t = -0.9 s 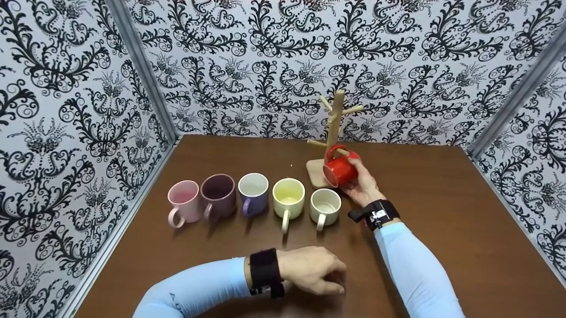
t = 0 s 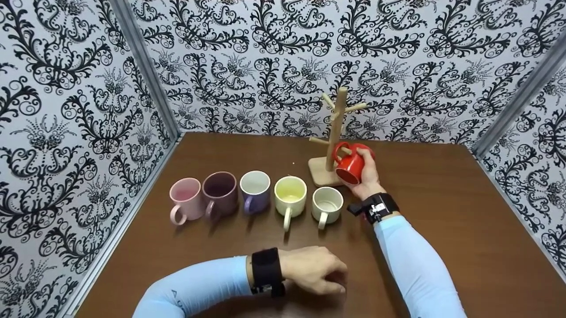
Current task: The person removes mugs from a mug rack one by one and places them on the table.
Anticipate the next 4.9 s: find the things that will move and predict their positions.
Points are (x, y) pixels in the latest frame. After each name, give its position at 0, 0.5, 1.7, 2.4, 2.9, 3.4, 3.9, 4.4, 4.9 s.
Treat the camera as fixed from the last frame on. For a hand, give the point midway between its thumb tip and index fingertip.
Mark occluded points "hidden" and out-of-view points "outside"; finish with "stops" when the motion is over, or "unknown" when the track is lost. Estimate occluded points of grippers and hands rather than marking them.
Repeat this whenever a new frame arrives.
red mug with white interior: (352, 165) (354, 164) (365, 165) (363, 170) (364, 180) (357, 187) (352, 198) (357, 205) (367, 203)
left hand: (342, 289) (340, 288) (343, 274) (341, 240) (335, 212) (336, 204) (335, 212) (343, 224) (363, 226)
right hand: (355, 151) (356, 151) (368, 154) (363, 160) (361, 172) (353, 181) (348, 191) (353, 200) (365, 199)

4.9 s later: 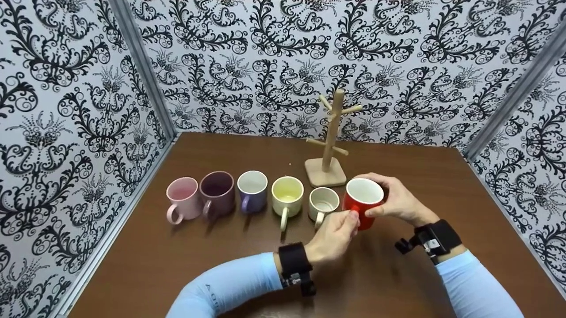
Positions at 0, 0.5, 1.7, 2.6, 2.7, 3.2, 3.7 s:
left hand: (359, 225) (368, 225) (367, 228) (370, 227) (369, 227) (366, 233) (351, 252)

